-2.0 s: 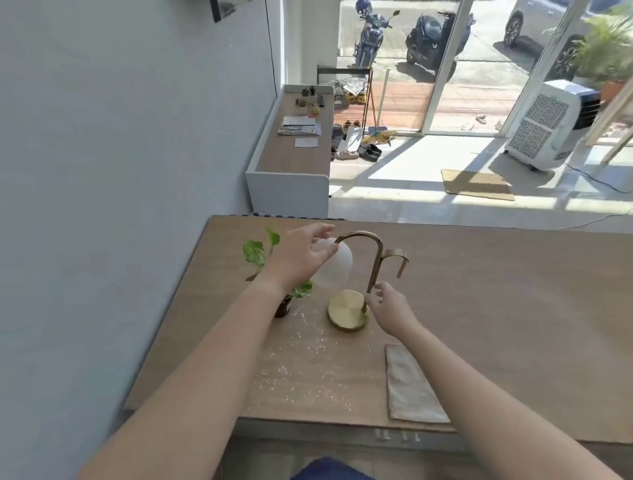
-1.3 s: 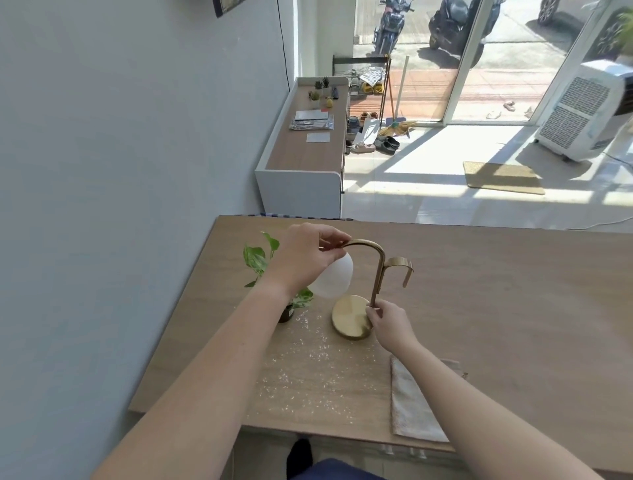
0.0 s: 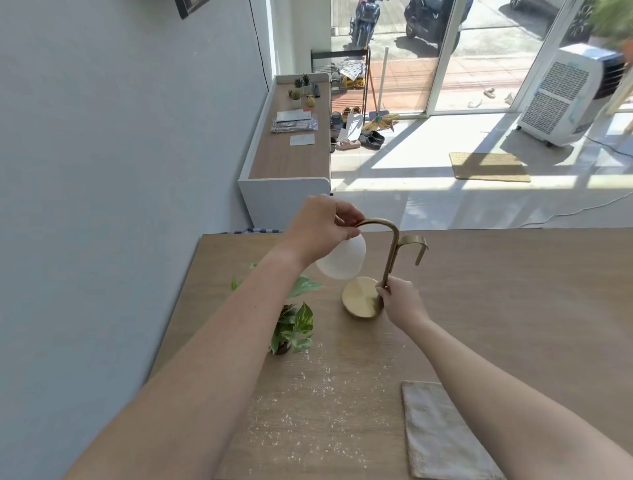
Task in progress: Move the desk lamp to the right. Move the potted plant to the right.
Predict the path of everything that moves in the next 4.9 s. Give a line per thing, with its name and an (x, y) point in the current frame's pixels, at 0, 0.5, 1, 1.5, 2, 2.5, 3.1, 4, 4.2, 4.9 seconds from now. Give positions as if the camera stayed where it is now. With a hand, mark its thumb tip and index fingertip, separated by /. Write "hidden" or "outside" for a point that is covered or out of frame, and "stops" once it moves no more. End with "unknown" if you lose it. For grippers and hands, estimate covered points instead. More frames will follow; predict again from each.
brass desk lamp with white shade: (392, 257) (389, 227) (384, 221) stops
green plant in a black pot: (290, 321) (290, 321) (290, 321) (290, 321) (290, 321) (290, 321) (290, 321) (267, 309) (262, 292) (270, 256)
left hand: (354, 233)/(360, 220) (355, 201)/(360, 191) (351, 193)/(357, 184) (355, 192)/(358, 184) (305, 206)/(306, 206) (188, 317)/(208, 312) (229, 317)/(249, 322) (225, 319)/(251, 318) (215, 305)/(245, 302) (226, 269)/(254, 264)
right hand: (383, 289)/(379, 296) (381, 259)/(377, 265) (378, 250)/(375, 256) (376, 254)/(377, 253) (375, 284)/(371, 283) (333, 340)/(321, 335) (295, 360)/(292, 341) (293, 344)/(283, 331) (289, 327)/(282, 311) (295, 291)/(291, 275)

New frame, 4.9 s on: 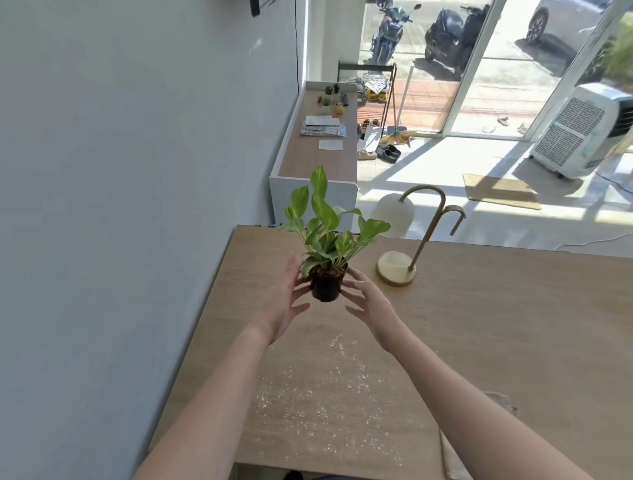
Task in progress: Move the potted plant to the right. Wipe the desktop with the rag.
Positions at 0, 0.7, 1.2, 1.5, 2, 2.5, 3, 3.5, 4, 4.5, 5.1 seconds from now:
green plant in a black pot: (326, 247) (326, 231) (326, 230) (326, 239) (324, 245) stops
beige cloth rag: (457, 450) (457, 450) (457, 450) (457, 450) (457, 450) (457, 450) (477, 434) (487, 427) (459, 386) (456, 367) (453, 334)
left hand: (296, 254)/(314, 253) (305, 230)/(316, 235) (306, 227)/(317, 232) (307, 236)/(316, 242) (298, 240)/(306, 249) (251, 331)/(246, 316) (226, 387)/(223, 364) (231, 389)/(225, 365) stops
right hand: (354, 283)/(343, 268) (345, 257)/(339, 245) (338, 251)/(337, 241) (338, 263)/(338, 249) (335, 270)/(339, 253) (385, 339)/(382, 321) (442, 418)/(445, 391) (456, 415)/(451, 385) (427, 375)/(425, 350) (425, 352)/(427, 331) (425, 315)/(431, 301)

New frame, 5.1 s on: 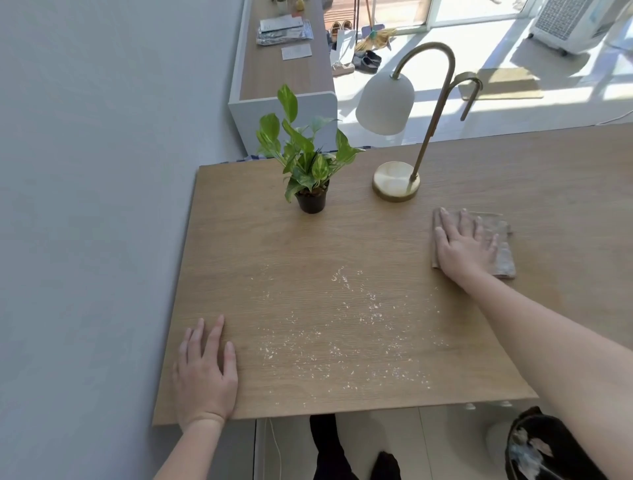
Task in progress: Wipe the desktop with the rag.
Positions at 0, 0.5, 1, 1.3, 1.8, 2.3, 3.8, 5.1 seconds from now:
beige cloth rag: (473, 243) (494, 269) (490, 325) (469, 287) (482, 303) (482, 313) (455, 352) (424, 345)
right hand: (439, 228)/(443, 211) (459, 260)/(456, 238) (455, 320)/(446, 290) (430, 270)/(434, 247) (441, 281)/(445, 257) (444, 290)/(445, 265) (423, 333)/(415, 304) (397, 338)/(386, 309)

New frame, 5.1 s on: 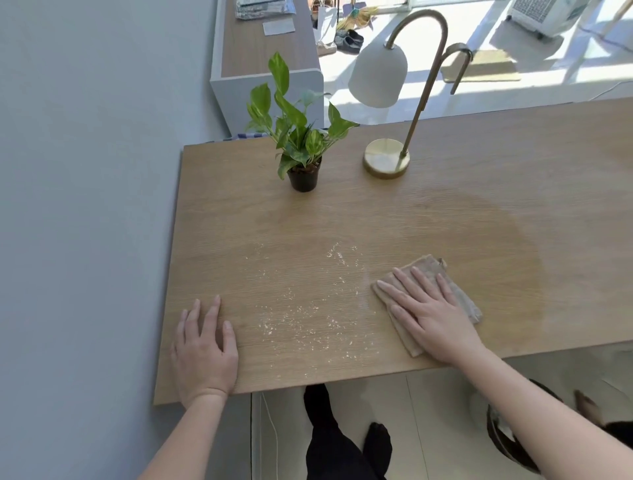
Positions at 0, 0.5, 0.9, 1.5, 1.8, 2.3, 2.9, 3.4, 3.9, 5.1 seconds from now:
beige cloth rag: (426, 304) (421, 285) (375, 246) (362, 269) (402, 248) (414, 265) (417, 277) (411, 297) (418, 297) (378, 242)
right hand: (395, 306)/(383, 279) (389, 287)/(379, 260) (345, 237)/(338, 220) (333, 270)/(321, 250) (370, 242)/(363, 222) (381, 260)/(376, 237) (385, 269)/(384, 245) (377, 290)/(373, 264) (385, 292)/(378, 267) (346, 237)/(341, 217)

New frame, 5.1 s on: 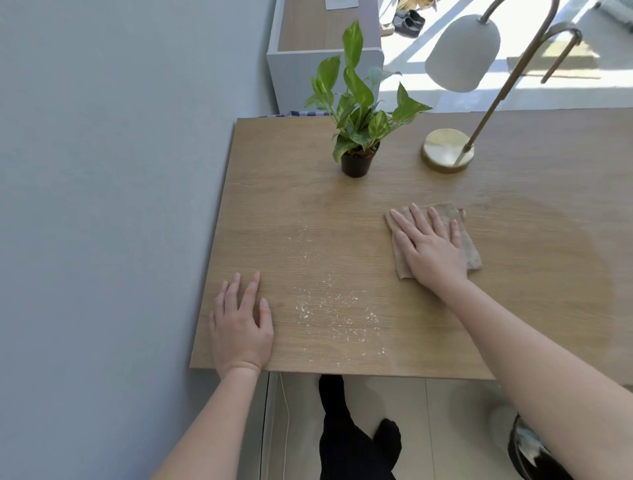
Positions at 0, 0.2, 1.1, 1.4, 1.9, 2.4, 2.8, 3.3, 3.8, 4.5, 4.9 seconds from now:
beige cloth rag: (432, 240) (395, 258) (449, 291) (403, 318) (405, 298) (403, 294) (428, 314) (418, 325) (402, 335) (381, 322) (350, 346)
left hand: (263, 301)/(254, 276) (261, 302)/(254, 277) (262, 302)/(254, 276) (262, 302)/(255, 277) (262, 303)/(255, 278) (262, 302)/(255, 278) (261, 303)/(254, 278) (263, 301)/(256, 276) (254, 305)/(248, 278) (241, 307)/(240, 279) (241, 309)/(239, 280)
right hand: (398, 231)/(394, 210) (362, 253)/(354, 230) (414, 285)/(404, 260) (371, 320)/(357, 292) (369, 293)/(363, 266) (367, 288)/(362, 262) (395, 310)/(382, 285) (386, 325)/(372, 298) (370, 336)/(355, 310) (349, 323)/(334, 298) (323, 365)/(302, 341)

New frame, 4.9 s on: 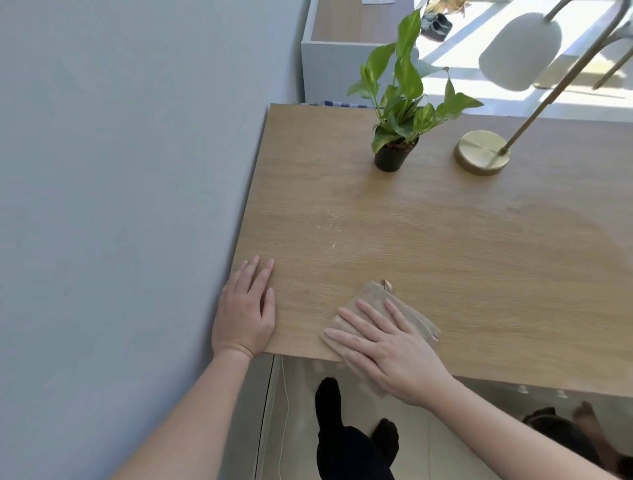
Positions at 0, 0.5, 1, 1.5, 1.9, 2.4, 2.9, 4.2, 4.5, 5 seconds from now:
beige cloth rag: (380, 335) (371, 292) (335, 233) (361, 223) (365, 227) (307, 170) (324, 249) (405, 320) (452, 259) (454, 289)
left hand: (268, 290)/(267, 262) (268, 289)/(267, 260) (264, 287)/(255, 258) (262, 285)/(254, 258) (261, 286)/(253, 258) (261, 285)/(253, 256) (257, 283)/(250, 256) (259, 288)/(253, 261) stops
right hand: (351, 351)/(330, 326) (340, 297)/(326, 271) (302, 228)/(297, 206) (328, 216)/(325, 195) (334, 226)/(326, 205) (276, 166)/(276, 149) (296, 258)/(282, 236) (374, 326)/(359, 298) (419, 243)/(420, 220) (421, 282)/(413, 254)

